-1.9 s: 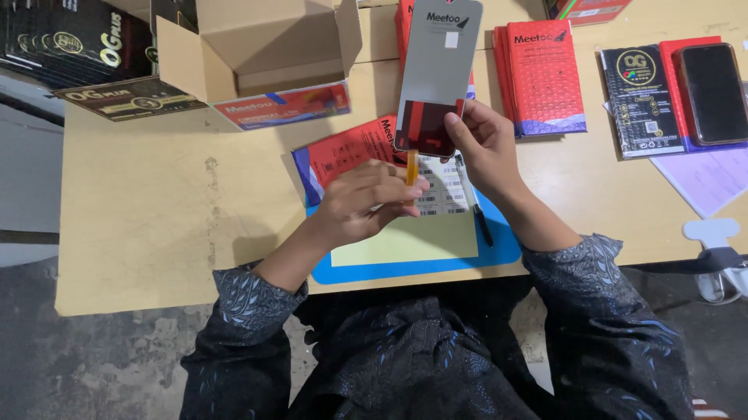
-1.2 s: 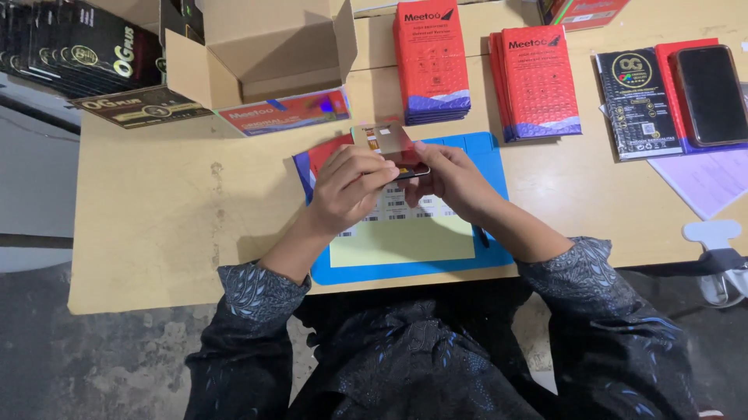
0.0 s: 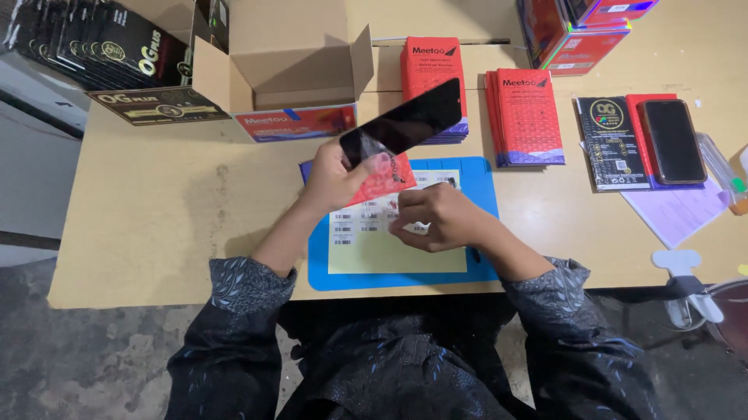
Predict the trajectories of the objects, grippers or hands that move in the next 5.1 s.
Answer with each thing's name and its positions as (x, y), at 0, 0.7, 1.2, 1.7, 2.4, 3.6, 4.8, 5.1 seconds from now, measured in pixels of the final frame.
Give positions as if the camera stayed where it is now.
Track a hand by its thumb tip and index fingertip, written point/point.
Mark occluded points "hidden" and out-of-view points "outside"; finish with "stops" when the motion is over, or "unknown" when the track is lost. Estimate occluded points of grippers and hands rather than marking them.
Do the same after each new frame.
Meetoo phone screen with flex cable: (401, 125) (406, 123) (400, 117) (392, 124) (410, 170) (397, 122) (423, 134) (432, 164)
left hand: (381, 158)/(380, 147) (386, 186)/(382, 121) (365, 169)/(359, 111) (369, 157)/(361, 100) (370, 139)/(389, 136) (344, 129)/(363, 119) (363, 146)/(383, 127) (377, 147)/(407, 162)
right hand: (394, 230)/(399, 231) (493, 137)/(494, 135) (474, 173)/(481, 167) (468, 146)/(472, 145) (484, 143)/(482, 149) (499, 114)/(497, 115) (503, 129)/(492, 87) (481, 167)/(478, 156)

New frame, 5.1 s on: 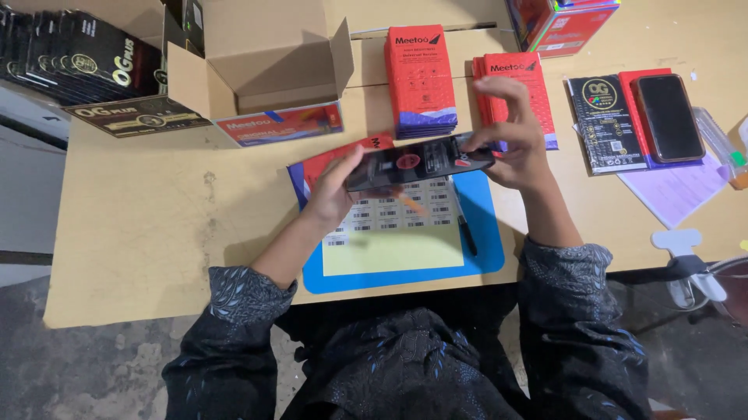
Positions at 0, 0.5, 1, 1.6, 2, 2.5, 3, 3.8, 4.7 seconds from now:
Meetoo phone screen with flex cable: (418, 161) (425, 162) (392, 153) (399, 119) (400, 120) (416, 99) (467, 81) (451, 87) (387, 136)
left hand: (361, 146)/(393, 159) (401, 192)/(414, 176) (408, 190)/(400, 172) (396, 182)/(415, 193) (398, 184)/(415, 194) (399, 183)/(405, 191) (416, 203)/(412, 165) (417, 236)/(425, 218) (401, 200)/(401, 171)
right hand: (468, 161)/(464, 150) (433, 141)/(438, 139) (406, 174)/(402, 166) (415, 153)/(407, 146) (411, 154)/(405, 147) (418, 159)/(416, 138) (473, 113)/(467, 100) (458, 119)/(452, 104) (405, 162)/(398, 167)

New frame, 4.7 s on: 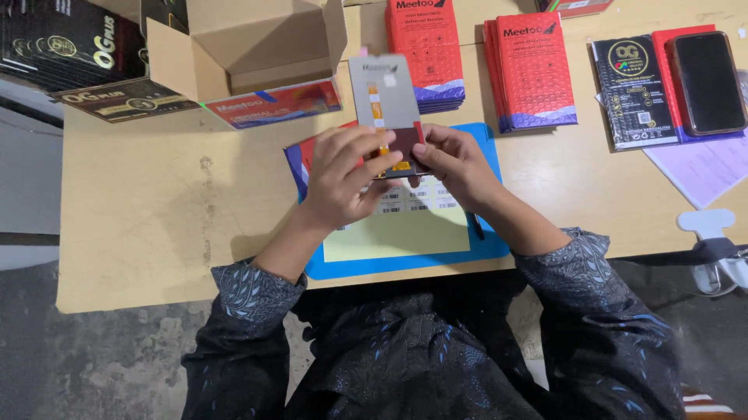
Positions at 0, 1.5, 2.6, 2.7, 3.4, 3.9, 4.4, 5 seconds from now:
Meetoo phone screen with flex cable: (387, 115) (329, 108) (376, 109) (385, 117) (383, 121) (406, 143) (418, 157) (374, 211)
clear pen with black cap: (476, 223) (476, 223) (476, 223) (476, 223) (476, 223) (476, 223) (476, 223) (515, 223)
small white barcode sticker: hidden hidden (413, 143) (405, 132) (379, 118) (397, 129) (418, 151) (374, 203)
left hand: (402, 187)/(403, 154) (300, 125)/(317, 141) (363, 152)/(364, 124) (374, 150)/(377, 135) (377, 156)/(376, 150) (393, 171)/(396, 153) (409, 189)/(407, 151) (383, 217)/(375, 203)
right hand: (408, 144)/(400, 149) (344, 227)/(362, 225) (416, 159)/(432, 137) (412, 134)/(428, 127) (379, 116)/(403, 113) (375, 139)/(407, 94) (455, 151)/(434, 104) (472, 211)/(491, 218)

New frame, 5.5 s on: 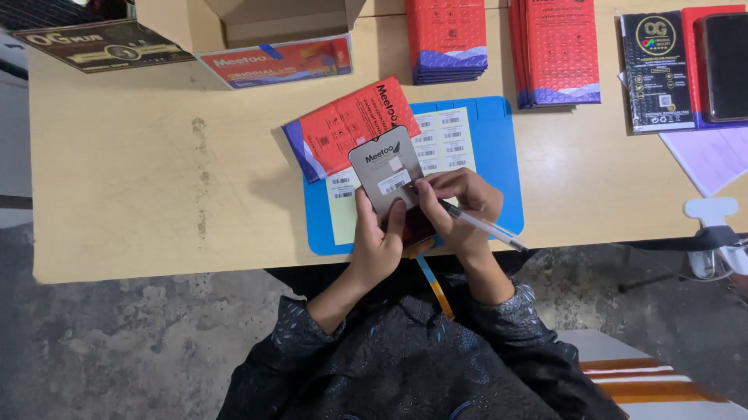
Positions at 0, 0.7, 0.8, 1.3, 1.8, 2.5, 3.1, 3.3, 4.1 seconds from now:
Meetoo phone screen with flex cable: (394, 187) (395, 188) (396, 188) (394, 188) (395, 189) (394, 200) (430, 160) (490, 60) (495, 22)
clear pen with black cap: (477, 222) (470, 218) (471, 219) (470, 219) (472, 222) (479, 173) (487, 181) stops
small white barcode sticker: (394, 182) (396, 186) (397, 186) (395, 186) (396, 186) (396, 194) (429, 154) (500, 49) (516, 11)
red Meetoo bubble pouch: (351, 127) (351, 127) (351, 127) (351, 127) (351, 127) (351, 127) (351, 127) (368, 120) (368, 128)
left hand: (404, 204)/(391, 179) (402, 206)/(390, 176) (401, 206)/(391, 178) (402, 204)/(393, 179) (404, 205)/(393, 182) (408, 215)/(395, 188) (420, 177)/(414, 141) (409, 120)/(393, 61) (409, 150)/(392, 88)
right hand: (417, 184)/(433, 197) (422, 177)/(432, 197) (422, 178)/(432, 199) (423, 177)/(434, 198) (428, 176)/(435, 198) (455, 180)/(479, 166) (471, 140)/(462, 84) (544, 20)/outside (553, 18)/outside

